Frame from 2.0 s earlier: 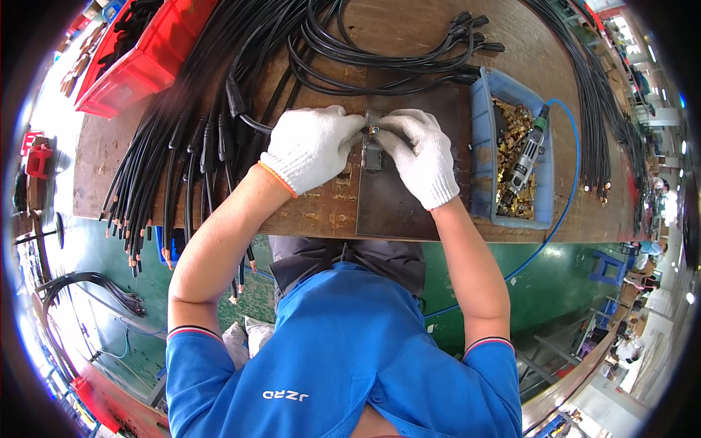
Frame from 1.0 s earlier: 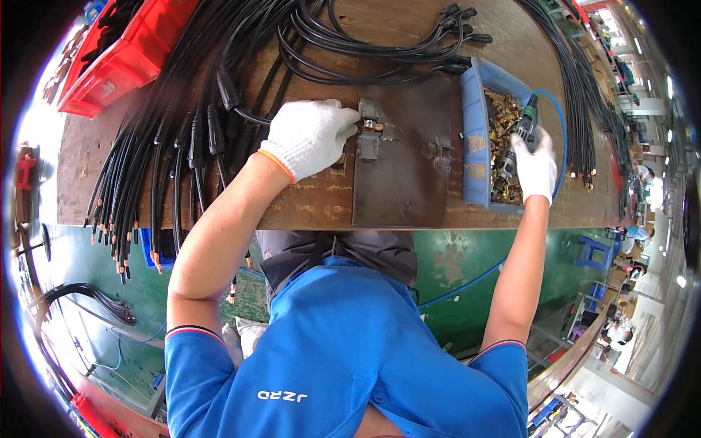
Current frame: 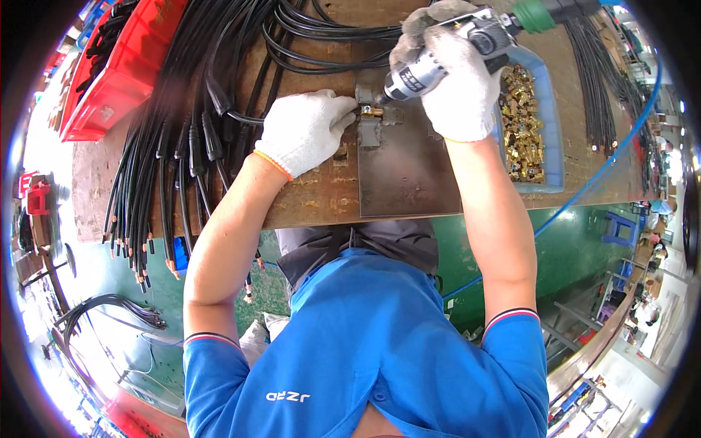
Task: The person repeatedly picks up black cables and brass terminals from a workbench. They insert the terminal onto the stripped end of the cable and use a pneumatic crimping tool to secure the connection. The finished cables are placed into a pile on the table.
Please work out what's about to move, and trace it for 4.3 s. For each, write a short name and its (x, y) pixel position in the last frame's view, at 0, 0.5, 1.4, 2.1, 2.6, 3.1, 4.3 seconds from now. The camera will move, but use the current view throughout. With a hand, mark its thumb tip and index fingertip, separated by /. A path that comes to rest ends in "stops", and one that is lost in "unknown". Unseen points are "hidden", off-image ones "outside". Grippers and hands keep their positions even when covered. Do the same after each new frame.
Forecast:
silver and green pneumatic tool: (466, 46) (420, 47) (412, 52) (571, 84) (537, 107) (546, 114) (546, 114)
black cable with rubber boot: (218, 97) (218, 96) (218, 96) (215, 99) (216, 99) (225, 95) (274, 89)
brass terminal: (371, 111) (372, 112) (370, 113) (358, 117) (369, 119) (374, 118) (422, 90)
left hand: (349, 115)/(350, 106) (350, 116)/(353, 104) (347, 116)/(348, 109) (339, 127)/(342, 107) (343, 127)/(345, 111) (355, 130)/(354, 113) (282, 111)/(285, 69)
right hand: (433, 34)/(444, 14) (379, 85)/(378, 44) (364, 73)/(367, 52) (578, 57)/(566, 54) (530, 97)/(549, 92) (386, 119)/(378, 108) (435, 97)/(410, 78)

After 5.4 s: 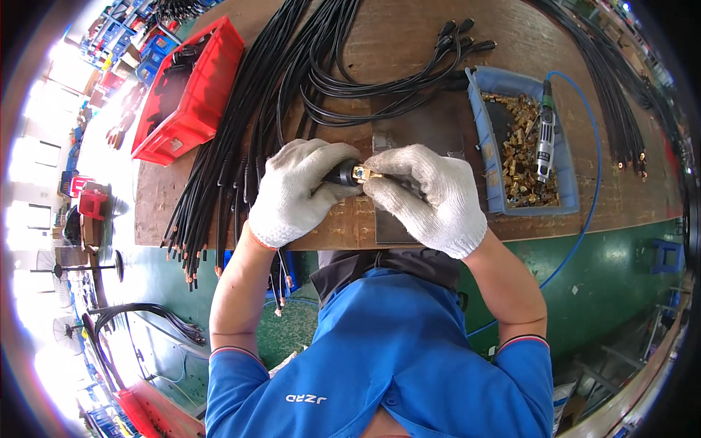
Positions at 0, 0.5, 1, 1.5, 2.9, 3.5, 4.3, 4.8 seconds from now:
black cable with rubber boot: (341, 172) (358, 170) (364, 131) (349, 87) (359, 142) (349, 177) hidden hidden
brass terminal: (365, 173) (377, 168) hidden hidden (387, 150) (359, 183) hidden hidden
black cable with rubber boot: hidden hidden hidden hidden hidden hidden (256, 183) (303, 148)
left hand: (345, 186)/(351, 152) (349, 180)/(360, 149) (358, 144)/(378, 93) (315, 44)/(354, 54) (314, 102)/(360, 113) (316, 131)/(369, 136) (280, 208)/(263, 200) (356, 198)/(362, 175)
right hand: (372, 188)/(372, 170) (384, 177)/(386, 166) (372, 123)/(373, 120) (396, 78)/(378, 96) (369, 159)/(376, 129) (343, 194)/(346, 164) (305, 275)/(314, 259) (354, 229)/(362, 245)

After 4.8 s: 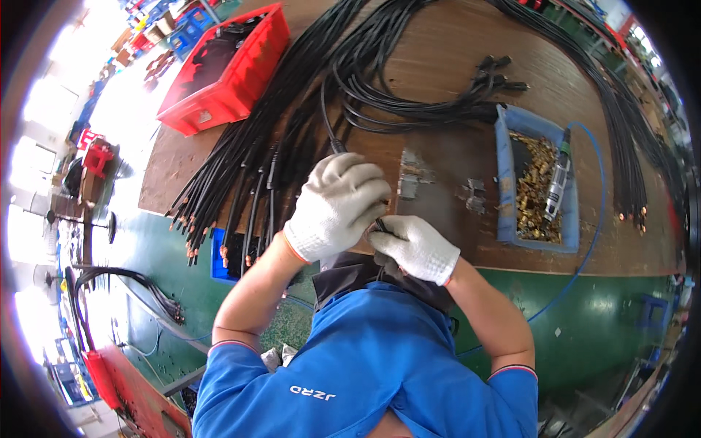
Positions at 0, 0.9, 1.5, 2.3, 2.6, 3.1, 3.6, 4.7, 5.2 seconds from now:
black cable with rubber boot: (337, 148) (313, 158) (315, 155) (317, 155) (319, 157) (320, 156) (316, 157) (311, 157) (308, 158)
brass terminal: hidden hidden hidden (449, 178) (435, 180) (435, 180) (434, 183) (417, 180) (416, 180)
left hand: (380, 206)/(391, 184) (380, 200)/(391, 186) (387, 194)/(407, 178) (385, 182)/(408, 165) (389, 185)/(416, 167) (392, 185)/(419, 167) (383, 190)/(419, 172) (399, 185)/(402, 172) (386, 183)/(397, 172)
right hand: (371, 236)/(375, 252) (404, 208)/(415, 204) (527, 188)/(525, 171) (459, 182)/(451, 166) (449, 189)/(441, 168) (448, 186)/(439, 169) (442, 187)/(435, 171) (425, 185)/(419, 174) (424, 184)/(418, 173)

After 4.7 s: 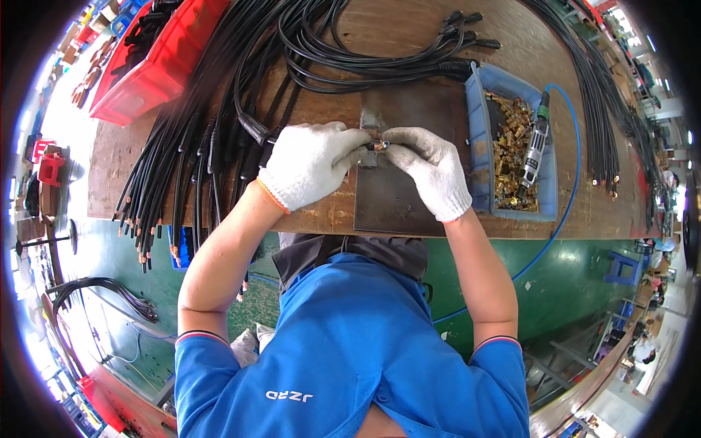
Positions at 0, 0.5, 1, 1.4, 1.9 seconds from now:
brass terminal: (380, 146) (379, 145) (372, 140) (367, 132) (370, 134)
left hand: (360, 153)/(363, 138) (345, 150)/(357, 138) (353, 149)/(357, 136) (353, 136)/(355, 125) (355, 139)/(358, 128)
right hand: (390, 151)/(383, 138) (388, 150)/(381, 137) (380, 148)/(376, 137) (377, 137)/(377, 124) (376, 131)/(377, 125)

